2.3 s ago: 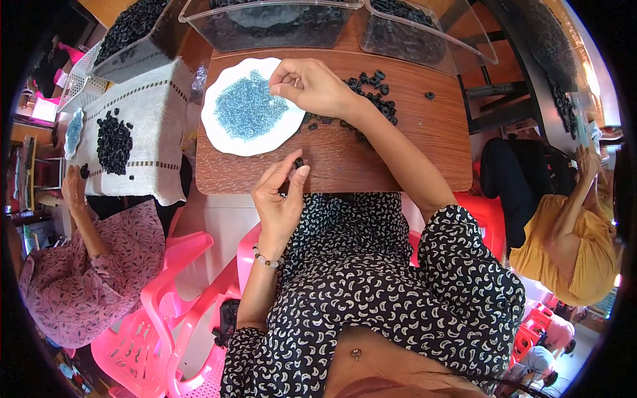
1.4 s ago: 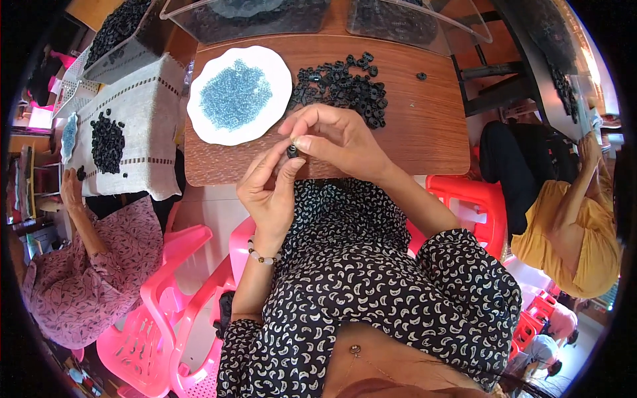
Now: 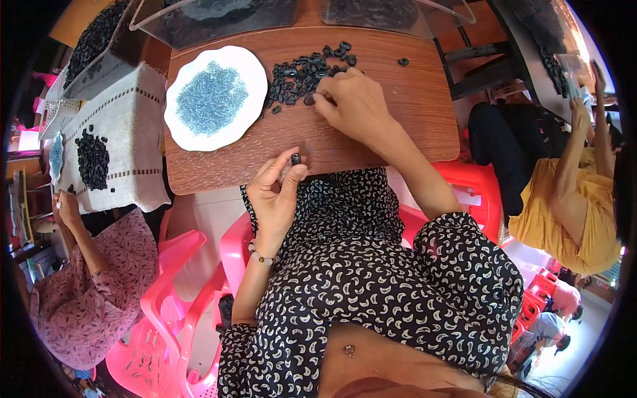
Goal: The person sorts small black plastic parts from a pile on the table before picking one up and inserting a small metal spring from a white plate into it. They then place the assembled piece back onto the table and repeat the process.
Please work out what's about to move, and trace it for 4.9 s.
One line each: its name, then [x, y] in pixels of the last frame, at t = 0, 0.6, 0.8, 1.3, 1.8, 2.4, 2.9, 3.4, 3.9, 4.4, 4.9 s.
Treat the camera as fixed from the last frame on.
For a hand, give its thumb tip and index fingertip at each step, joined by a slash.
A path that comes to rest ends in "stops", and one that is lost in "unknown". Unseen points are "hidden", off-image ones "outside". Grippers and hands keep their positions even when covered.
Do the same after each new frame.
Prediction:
black plastic housing: [296, 159] [303, 156] [304, 156] [307, 156] [306, 158] [309, 161] [306, 161] [307, 163] [310, 165] [316, 169] [321, 165]
small metal spring: [296, 156] [304, 155] [305, 155] [307, 156] [306, 157] [310, 161] [308, 160] hidden hidden hidden hidden
black plastic insert: hidden [309, 146] [313, 146] [317, 145] [315, 147] [319, 150] [318, 158] [313, 161] [316, 162] [321, 169] [325, 165]
left hand: [302, 166]/[297, 150] [312, 165]/[303, 144] [314, 164]/[307, 145] [315, 163]/[308, 147] [314, 165]/[310, 149] [315, 167]/[312, 150] [310, 167]/[307, 150] [310, 168]/[308, 149] [312, 168]/[312, 151] [314, 173]/[318, 158] [321, 170]/[323, 155]
right hand: [317, 99]/[325, 93] [318, 142]/[310, 144] [320, 143]/[310, 139] [326, 142]/[318, 143] [323, 150]/[317, 144] [326, 150]/[322, 145] [327, 155]/[321, 151] [322, 161]/[318, 153] [325, 160]/[320, 155] [326, 167]/[329, 167] [330, 163]/[331, 161]

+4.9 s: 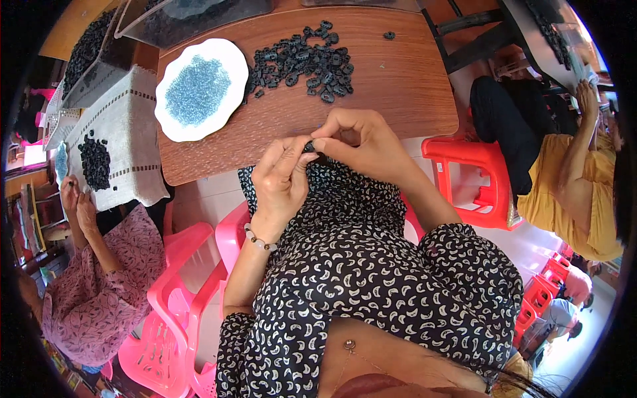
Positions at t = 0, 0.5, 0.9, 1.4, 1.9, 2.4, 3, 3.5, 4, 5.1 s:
black plastic housing: [309, 147] [317, 157] [307, 153] [297, 135] [309, 66] hidden hidden hidden hidden hidden
black plastic insert: [313, 146] [323, 157] [310, 142] [296, 126] [310, 60] hidden hidden hidden hidden hidden
black plastic housing: hidden hidden hidden hidden hidden hidden hidden [282, 132] [262, 136] hidden
left hand: [310, 152]/[310, 136] [312, 162]/[316, 143] [310, 158]/[310, 142] [309, 147]/[292, 127] [294, 130]/[293, 126] [294, 132]/[294, 131] [293, 130]/[294, 129] [286, 146]/[285, 126] [262, 143]/[265, 127] [190, 98]/[194, 89]
right hand: [317, 144]/[319, 142] [327, 149]/[295, 153] [314, 145]/[290, 156] [308, 108]/[301, 125] [310, 53]/[313, 55] outside [334, 20]/[330, 14] [290, 133]/[281, 126] [238, 96]/[233, 89] [197, 75]/[198, 76]

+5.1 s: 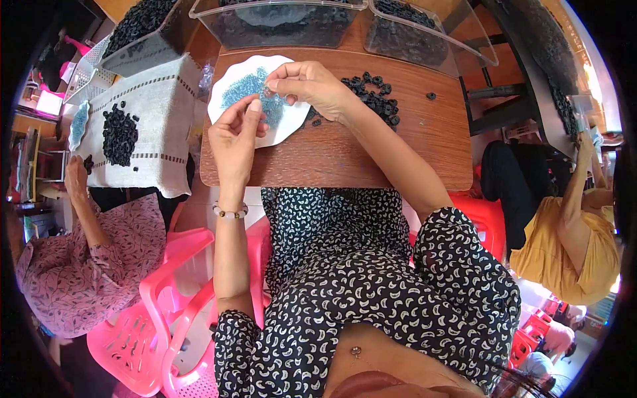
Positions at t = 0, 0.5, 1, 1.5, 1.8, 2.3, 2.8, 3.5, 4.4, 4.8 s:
black plastic housing: hidden hidden hidden [278, 122] [321, 155] [335, 165] [341, 174] [329, 174] [334, 167] [339, 172]
small metal spring: [267, 90] [264, 95] [271, 96] [294, 106] [328, 148] [341, 163] [336, 168] [330, 173] [337, 166] hidden
left hand: [255, 104]/[258, 97] [262, 102]/[263, 102] [263, 98]/[269, 102] [282, 126]/[273, 99] [324, 164]/[309, 124] [333, 172]/[332, 137] [343, 184]/[341, 159] [337, 181]/[332, 163] [340, 173]/[337, 155] [344, 179]/[343, 159]
right hand: [269, 86]/[265, 86] [268, 91]/[265, 87] [274, 94]/[271, 76] [300, 106]/[296, 84] [337, 146]/[332, 119] [349, 164]/[348, 141] [351, 176]/[354, 168] [328, 124]/[328, 115] [352, 165]/[347, 159] [354, 170]/[354, 168]

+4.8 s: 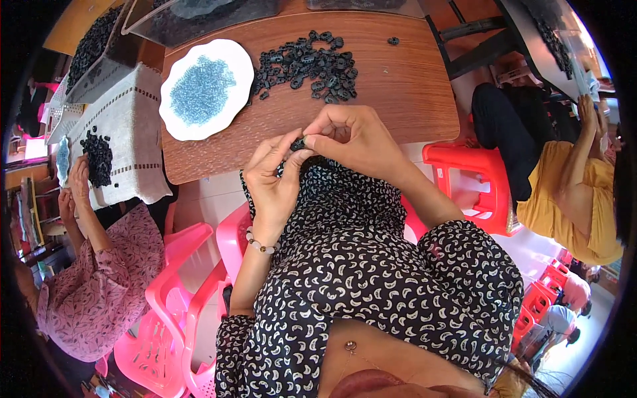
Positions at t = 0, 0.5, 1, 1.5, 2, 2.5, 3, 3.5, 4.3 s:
black plastic housing: [297, 145] [303, 149] [306, 154] [307, 145] [310, 141] [308, 144] [302, 138] [304, 105] hidden
black plastic insert: [303, 142] [308, 147] [310, 153] hidden hidden hidden [302, 128] [304, 98] hidden
left hand: [305, 150]/[298, 129] [306, 153]/[304, 138] [303, 158]/[306, 142] [306, 152]/[308, 133] [309, 150]/[308, 127] [305, 153]/[309, 134] [316, 154]/[295, 129] [285, 124]/[284, 121] [283, 121]/[286, 125]
right hand: [311, 140]/[312, 138] [315, 146]/[318, 141] [315, 152]/[325, 149] [319, 146]/[313, 130] [322, 135]/[287, 143] [315, 138]/[291, 149] [323, 108]/[311, 124] [301, 95]/[305, 94] [309, 56]/[315, 45]

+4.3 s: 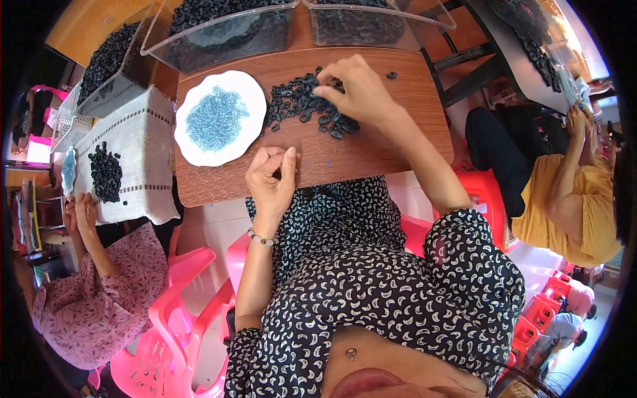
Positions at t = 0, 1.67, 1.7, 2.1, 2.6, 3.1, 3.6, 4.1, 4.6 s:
black plastic housing: hidden [267, 164] [266, 164] [257, 169] [230, 145] [227, 136] [223, 128] [214, 127] [219, 123]
small metal spring: hidden hidden hidden hidden [234, 112] [227, 110] [223, 110] [221, 112] [223, 106]
left hand: [293, 151]/[296, 155] [258, 167]/[267, 155] [258, 166]/[267, 154] [246, 168]/[259, 157] [220, 142]/[226, 132] [226, 123]/[225, 117] [215, 121]/[227, 120] [207, 123]/[214, 120] [211, 119]/[220, 117]
right hand: [318, 91]/[323, 81] [259, 113]/[260, 109] [256, 110]/[258, 105] [249, 111]/[253, 107] [229, 110]/[238, 110] [223, 106]/[230, 114] [223, 103]/[225, 105] [220, 107]/[217, 106] [225, 103]/[225, 101]

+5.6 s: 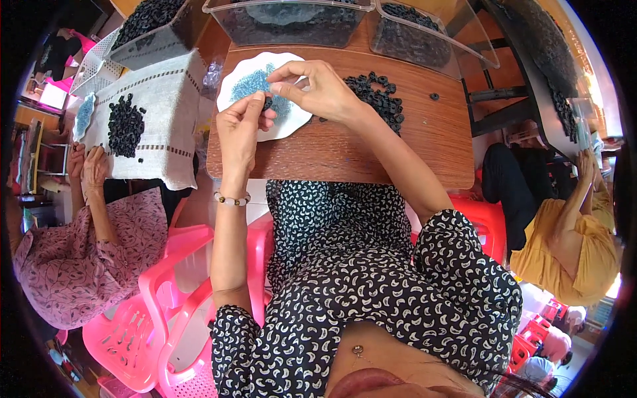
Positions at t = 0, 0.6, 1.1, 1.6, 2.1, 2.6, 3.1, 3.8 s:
black plastic housing: [267, 102] [327, 150] [332, 157] [337, 164] [342, 173] [338, 181] [339, 180] [322, 161]
small metal spring: [269, 91] [337, 142] [345, 162] [347, 165] [346, 173] [339, 180] [332, 172] [323, 160]
left hand: [260, 94]/[272, 95] [333, 159]/[330, 138] [323, 154]/[335, 149] [328, 161]/[338, 159] [333, 168]/[345, 169] [336, 187]/[341, 176] [338, 184]/[344, 175] [326, 169]/[327, 153]
right hand: [274, 89]/[271, 81] [346, 141]/[344, 133] [356, 166]/[356, 159] [355, 169]/[357, 164] [355, 178]/[355, 166] [348, 148]/[347, 139] [330, 125]/[329, 121] [347, 145]/[340, 138]

